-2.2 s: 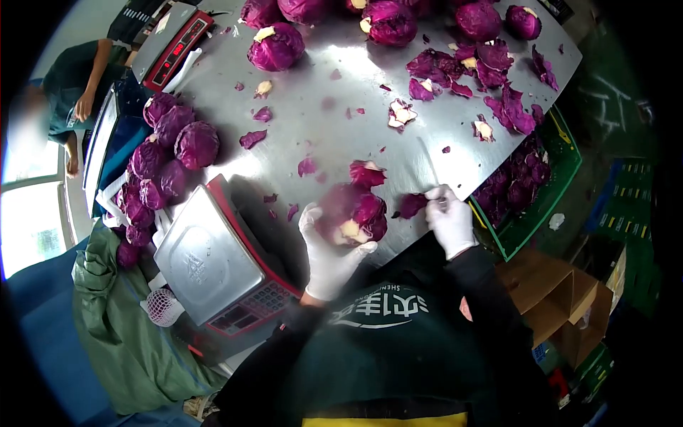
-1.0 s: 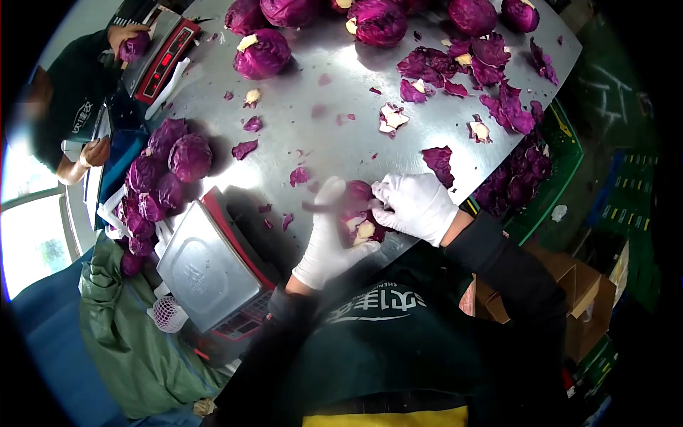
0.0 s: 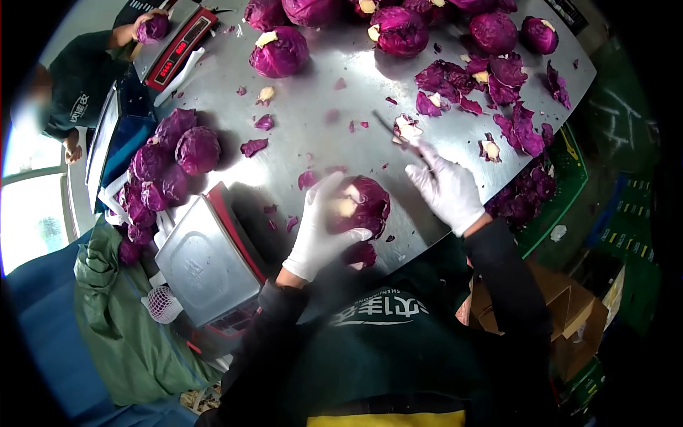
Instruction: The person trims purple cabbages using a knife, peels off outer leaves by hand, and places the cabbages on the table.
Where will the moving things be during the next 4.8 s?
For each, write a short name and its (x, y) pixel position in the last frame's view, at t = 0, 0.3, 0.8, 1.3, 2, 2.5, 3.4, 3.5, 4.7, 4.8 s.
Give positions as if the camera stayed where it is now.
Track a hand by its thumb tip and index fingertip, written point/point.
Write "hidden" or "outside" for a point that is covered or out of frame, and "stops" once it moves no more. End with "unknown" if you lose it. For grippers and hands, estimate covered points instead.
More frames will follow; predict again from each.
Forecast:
curved knife with wooden handle: (408, 144) (401, 147) (392, 152) (358, 167) (391, 208) (386, 197) (438, 147) (458, 145) (389, 190) (390, 180)
purple cabbage: (359, 208) (359, 210) (369, 218) (370, 218) (352, 215) (326, 214) (344, 227) (336, 233) (247, 215) (172, 209)
left hand: (366, 235)/(339, 177) (374, 237)/(346, 180) (373, 249)/(344, 192) (367, 251)/(362, 189) (357, 240)/(322, 185) (329, 226)/(304, 186) (285, 216)/(331, 194) (269, 225)/(318, 202) (184, 239)/(214, 197) (136, 237)/(139, 201)
right hand: (410, 171)/(413, 146) (379, 210)/(374, 170) (399, 164)/(392, 150) (375, 176)/(385, 169) (379, 231)/(388, 205) (390, 203)/(373, 163) (401, 189)/(400, 162) (426, 152)/(429, 128) (358, 212)/(351, 181) (363, 205)/(357, 179)

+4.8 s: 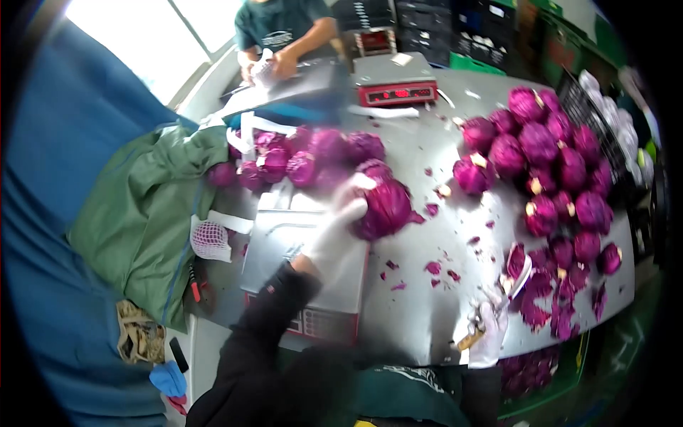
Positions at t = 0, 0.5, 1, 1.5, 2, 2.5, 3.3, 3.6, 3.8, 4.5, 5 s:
curved knife with wooden handle: (506, 299) (487, 301) (498, 275) (568, 351) (514, 339) (479, 343) (461, 329) (455, 318) (471, 321) hidden hidden
purple cabbage: (379, 208) (267, 132) (273, 137) stops
purple cabbage: (473, 174) (473, 174) (473, 174) (489, 199) (497, 313) (456, 322) (447, 323) (430, 320) (443, 320) (456, 325) (447, 322)
left hand: (364, 201)/(370, 179) (281, 126)/(253, 108) (437, 152)/(434, 114) (490, 181)/(500, 193) (515, 309)/(520, 304) (470, 322)/(474, 295) (451, 342)/(462, 295) (430, 342)/(438, 288) (449, 343)/(457, 288) (450, 342)/(476, 295) (447, 341)/(455, 291)
right hand: (485, 303)/(487, 288) (466, 309)/(468, 299) (489, 277)/(504, 260) (563, 344)/(575, 336) (532, 318)/(517, 308) (463, 337)/(484, 324) (462, 336)/(464, 334) (451, 330)/(456, 315) (468, 334)/(476, 317) (492, 313)/(495, 305) (463, 341)/(483, 323)

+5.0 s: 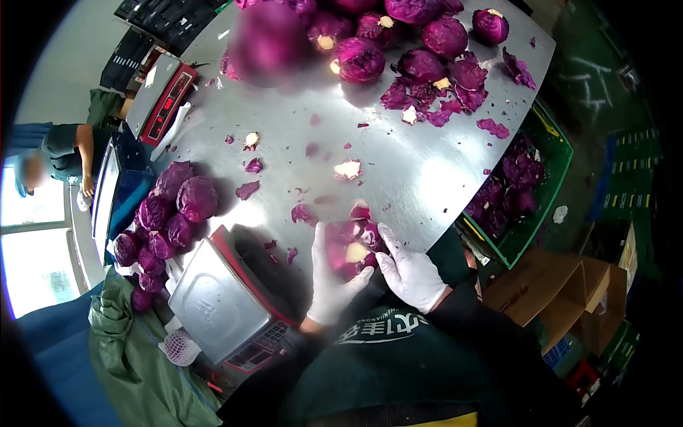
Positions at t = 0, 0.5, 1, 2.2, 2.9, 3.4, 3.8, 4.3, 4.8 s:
curved knife with wooden handle: hidden hidden (416, 210) (344, 162) (359, 194) (370, 217) (442, 119) (349, 214) (374, 201)
purple cabbage: (353, 249) (354, 246) (349, 248) (331, 259) (336, 260) (334, 259) (314, 268) (322, 260) (317, 260)
large purple cabbage leaf: hidden (390, 231) (395, 226) (380, 264) (380, 264) (380, 264) (440, 182) (447, 169) (447, 169)
large purple cabbage leaf: hidden hidden hidden hidden hidden (354, 231) (425, 150) (404, 179) (404, 179)
left hand: (366, 268)/(320, 224) (368, 265)/(319, 229) (353, 271)/(318, 224) (336, 287)/(295, 244) (345, 292)/(309, 243) (346, 290)/(310, 232) (308, 293)/(312, 249) (275, 255)/(307, 232) (297, 249)/(335, 236)
right hand: (380, 258)/(385, 222) (404, 227)/(399, 212) (398, 218)/(407, 198) (363, 184)/(370, 173) (363, 246)/(372, 202) (368, 237)/(367, 227) (440, 150)/(442, 134) (344, 238)/(333, 222) (377, 218)/(369, 202)

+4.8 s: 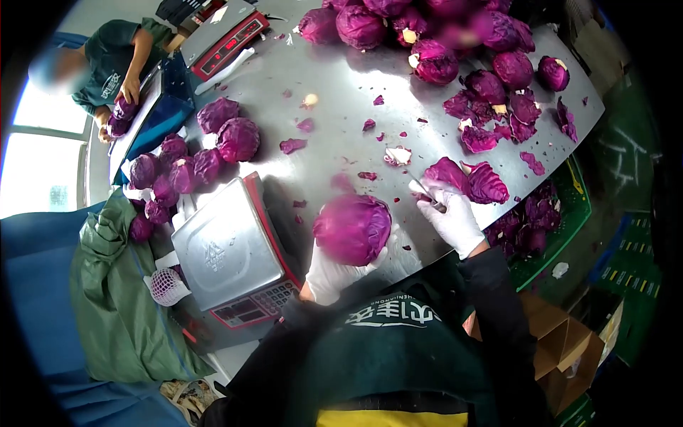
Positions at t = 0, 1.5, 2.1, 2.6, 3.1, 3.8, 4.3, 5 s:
curved knife with wooden handle: (423, 189) (354, 174) (427, 161) (476, 166) (497, 144) (423, 206) (389, 227) (411, 211)
purple cabbage: (352, 228) (158, 148) (188, 134) stops
purple cabbage: (384, 4) (384, 4) (384, 4) outside (387, 52) (378, 212) (344, 218) (352, 234)
left hand: (336, 213)/(377, 211) (173, 143)/(150, 142) (197, 139)/(178, 115) (404, 11)/outside (374, 30)/(387, 26) (392, 235)/(379, 179) (367, 253)/(313, 188) (381, 291)/(320, 199)
right hand: (421, 205)/(418, 189) (338, 187)/(338, 183) (413, 165)/(418, 149) (471, 160)/(462, 149) (479, 146)/(480, 130) (442, 224)/(443, 212) (404, 251)/(406, 230) (414, 217)/(394, 220)

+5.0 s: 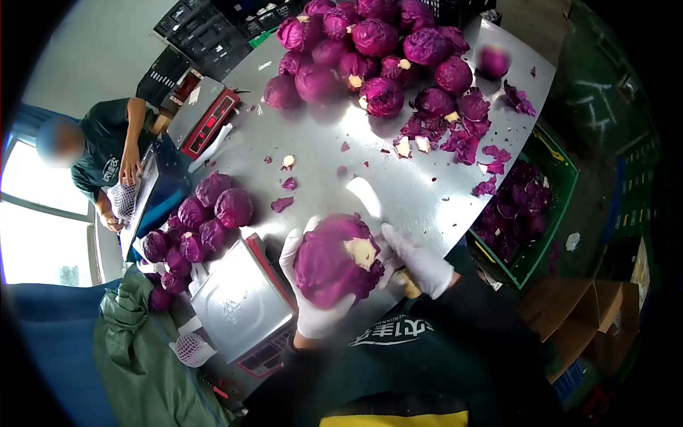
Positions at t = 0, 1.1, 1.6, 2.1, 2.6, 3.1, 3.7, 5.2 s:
curved knife with wooden handle: (382, 230) (393, 229) (412, 212) (381, 230) (365, 220) (362, 204) (377, 207) (411, 181)
purple cabbage: (337, 260) (358, 244) (364, 235) (342, 249) (314, 241) (177, 212) (161, 221) (168, 229)
purple cabbage: (282, 92) (282, 92) (282, 92) (282, 92) (282, 92) (282, 92) (282, 92) (371, 202)
left hand: (365, 295)/(300, 235) (317, 242)/(322, 216) (315, 240)/(336, 222) (292, 249)/(330, 227) (281, 244)/(304, 228) (176, 209)/(168, 204) (170, 203)/(145, 199) (330, 206)/(353, 187)
right hand: (384, 233)/(372, 241) (396, 227)/(375, 230) (386, 252)/(380, 207) (373, 254)/(364, 229) (347, 264)/(335, 225) (348, 227)/(344, 209) (367, 223)/(362, 214) (398, 197)/(388, 177)

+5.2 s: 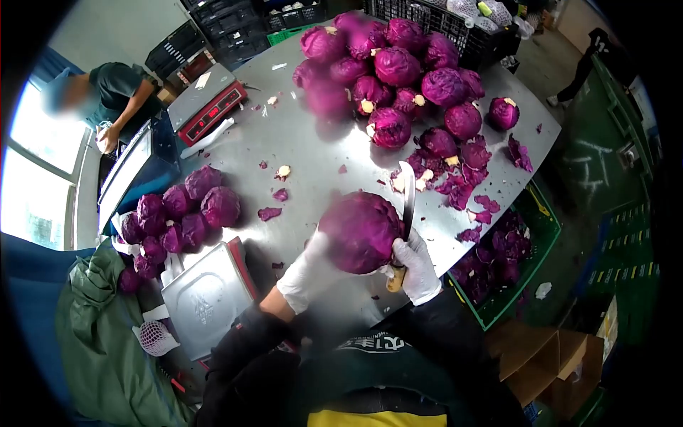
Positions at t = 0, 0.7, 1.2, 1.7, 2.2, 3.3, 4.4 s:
curved knife with wooden handle: (407, 224) (394, 265) (392, 323) (400, 272) (379, 282) (389, 261) (364, 222)
purple cabbage: (361, 232) (349, 267) (382, 275) (359, 272) (356, 280) (348, 276) (333, 256)
left hand: (327, 237)/(348, 217) (340, 289)/(323, 243) (369, 328)/(355, 264) (363, 319)/(342, 239) (358, 300)/(341, 252) (310, 258)/(338, 254) (323, 257)/(317, 222)
right hand: (392, 239)/(384, 215) (378, 279)/(377, 249) (399, 268)/(374, 269) (396, 262)/(379, 268) (403, 284)/(397, 273) (376, 262)/(364, 260) (347, 241)/(345, 225)

